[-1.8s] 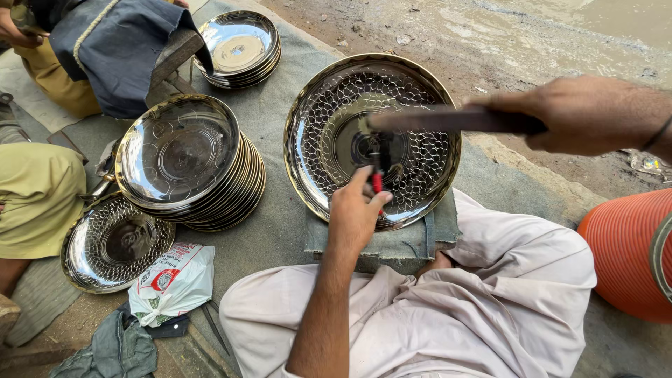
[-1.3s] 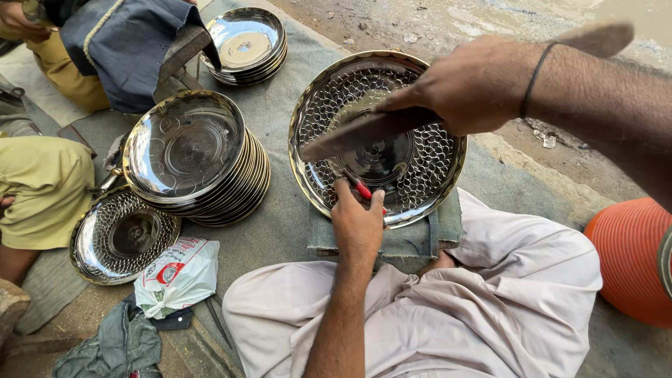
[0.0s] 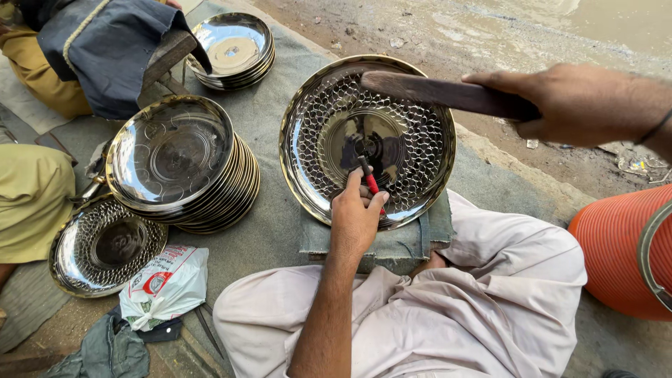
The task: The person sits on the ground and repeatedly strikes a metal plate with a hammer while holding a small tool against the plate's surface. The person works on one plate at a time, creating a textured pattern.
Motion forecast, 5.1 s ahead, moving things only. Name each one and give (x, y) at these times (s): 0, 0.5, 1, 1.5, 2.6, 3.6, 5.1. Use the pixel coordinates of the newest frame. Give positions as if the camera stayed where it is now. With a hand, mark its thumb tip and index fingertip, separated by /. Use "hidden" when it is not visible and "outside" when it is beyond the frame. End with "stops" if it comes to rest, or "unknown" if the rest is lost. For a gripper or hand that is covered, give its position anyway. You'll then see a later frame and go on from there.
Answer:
dark wooden striking stick: (478, 100) (499, 90) (436, 101) (514, 225) (532, 243) (508, 158) (507, 181)
red-handled metal punch: (371, 182) (363, 184) (369, 179) (421, 188) (398, 174) (404, 171) (382, 171)
left hand: (386, 195)/(369, 169) (380, 192)/(364, 183) (385, 189)/(367, 168) (417, 209)/(428, 174) (402, 193)/(399, 157) (408, 192)/(400, 157) (395, 184)/(378, 155)
right hand: (515, 130)/(471, 74) (473, 106)/(407, 106) (469, 107)/(402, 84) (526, 271)/(533, 206) (512, 274)/(547, 223) (547, 196)/(513, 138) (516, 231)/(519, 158)

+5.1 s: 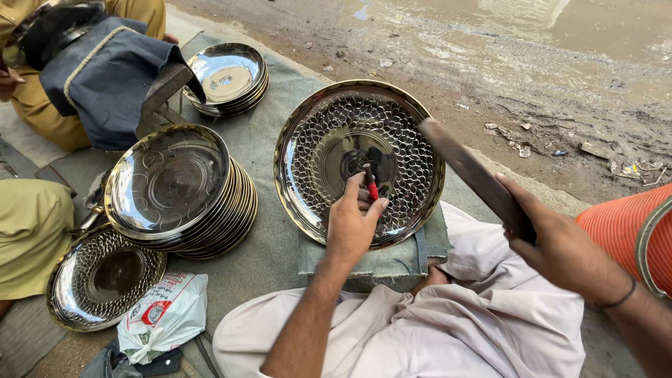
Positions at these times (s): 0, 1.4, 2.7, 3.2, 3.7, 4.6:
dark wooden striking stick: (491, 194) (519, 246) (499, 161) (470, 119) (488, 139) (525, 232)
red-handled metal punch: (373, 188) (413, 203) (358, 182) (353, 187) (386, 177) (409, 194)
left hand: (385, 200)/(368, 173) (413, 217)/(423, 187) (369, 190)/(353, 171) (367, 191)/(347, 177) (392, 191)/(384, 161) (403, 208)/(423, 180)
right hand: (503, 242)/(501, 171) (514, 299)/(536, 242) (503, 159)/(457, 139) (445, 125)/(397, 106) (532, 178)/(496, 123) (506, 271)/(526, 220)

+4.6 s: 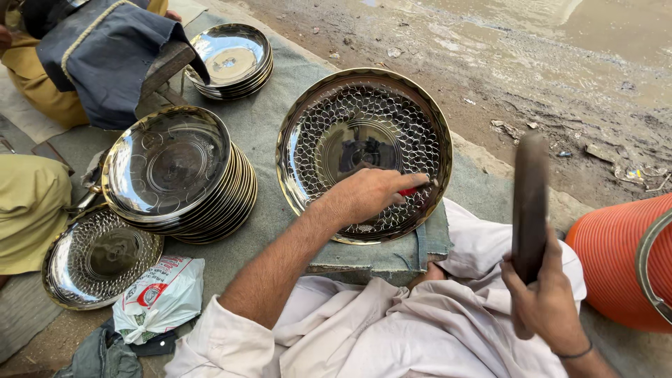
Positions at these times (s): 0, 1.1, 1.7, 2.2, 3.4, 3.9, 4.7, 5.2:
dark wooden striking stick: (528, 233) (482, 150) (505, 165) (499, 262) (443, 131) (484, 182) (496, 234) (475, 184)
red-handled metal punch: (413, 190) (376, 165) (398, 174) (397, 174) (350, 173) (384, 171) (392, 177) (375, 170)
left hand: (406, 204)/(427, 176) (384, 177)/(372, 143) (401, 189)/(410, 152) (397, 188)/(413, 157) (364, 180)/(343, 159) (385, 188)/(392, 151) (384, 193)/(404, 162) (382, 184)/(386, 145)
right hand: (506, 271)/(531, 221) (520, 170)/(475, 125) (507, 229)/(509, 159) (490, 304)/(514, 253) (463, 143)/(422, 95) (508, 233)/(497, 166) (491, 281)/(515, 231) (498, 220)/(493, 171)

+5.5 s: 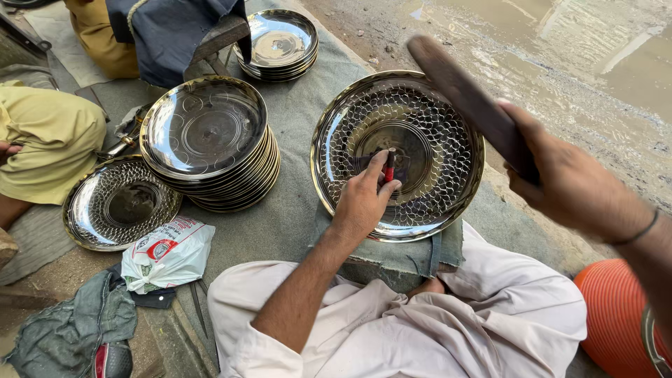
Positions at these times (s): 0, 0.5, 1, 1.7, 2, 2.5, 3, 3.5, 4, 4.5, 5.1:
dark wooden striking stick: (494, 124) (517, 160) (551, 314) (488, 124) (490, 130) (478, 179) (585, 235) (514, 156) (496, 211) (517, 266) (479, 161)
red-handled metal punch: (390, 171) (369, 185) (378, 182) (396, 180) (391, 177) (352, 170) (400, 166) (427, 228) (375, 252) (418, 196) (385, 182)
left hand: (399, 184)/(387, 152) (385, 186)/(368, 182) (392, 190)/(372, 157) (404, 194)/(392, 166) (398, 189)/(386, 163) (365, 179)/(349, 154) (406, 182)/(401, 147) (442, 246)/(432, 222) (385, 261)/(377, 240) (414, 211)/(431, 176) (394, 196)/(382, 169)
right hand: (504, 174)/(497, 100) (520, 167)/(464, 146) (510, 340)/(525, 330) (510, 186)/(493, 130) (505, 179)/(493, 122) (462, 212)/(489, 184) (491, 237)/(518, 212) (481, 195)/(504, 181) (469, 247)/(483, 234) (504, 316)/(526, 262) (510, 195)/(476, 132)

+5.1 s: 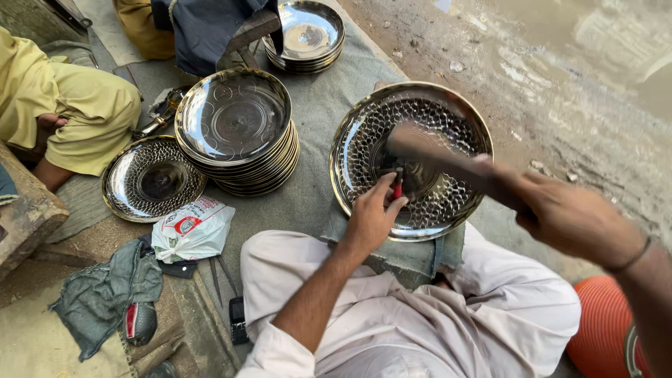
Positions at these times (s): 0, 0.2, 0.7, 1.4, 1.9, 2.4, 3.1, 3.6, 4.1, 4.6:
dark wooden striking stick: (483, 178) (455, 157) (498, 283) (471, 161) (437, 137) (504, 167) (489, 298) (523, 285) (512, 224) (490, 152)
red-handled metal punch: (398, 188) (394, 198) (427, 221) (393, 190) (382, 191) (394, 190) (429, 231) (431, 208) (424, 199) (389, 196)
shiny textured metal plate: (411, 162) (410, 175) (406, 166) (407, 165) (405, 164) (404, 165) (407, 165) (410, 170) (412, 172) (418, 171)
left hand: (405, 201)/(397, 176) (404, 208)/(392, 185) (417, 231)/(443, 217) (400, 202)/(391, 175) (394, 200)/(379, 186) (402, 201)/(391, 179) (415, 241)/(442, 230) (423, 219)/(449, 202) (421, 211)/(432, 186) (403, 203)/(388, 192)
right hand: (506, 211)/(483, 154) (491, 189)/(458, 142) (485, 308)/(509, 262) (498, 204)/(478, 149) (467, 151)/(419, 117) (514, 178)/(471, 141) (480, 325)/(512, 292) (490, 307)/(534, 279) (520, 268)/(520, 219) (491, 162)/(438, 125)

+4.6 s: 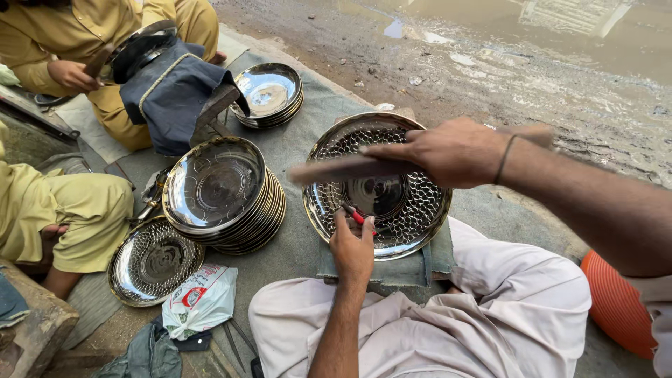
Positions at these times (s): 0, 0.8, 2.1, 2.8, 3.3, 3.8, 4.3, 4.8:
dark wooden striking stick: (420, 154) (410, 144) (485, 270) (448, 169) (495, 199) (494, 288) (520, 302) (515, 292)
red-handled metal punch: (357, 216) (357, 217) (407, 224) (380, 209) (407, 207) (420, 231) (418, 223) (406, 212)
left hand: (371, 219)/(355, 213) (371, 216)/(356, 213) (404, 229)/(415, 209) (394, 219)/(379, 203) (410, 225)/(405, 195) (410, 240)/(431, 223) (409, 234)/(431, 215) (404, 227)/(418, 202)
right hand: (425, 163)/(368, 143) (410, 155)/(354, 134) (495, 306)/(508, 253) (432, 179)/(396, 152) (525, 233)/(499, 176) (496, 332)/(522, 283) (498, 328)/(537, 283) (496, 327)/(530, 284)

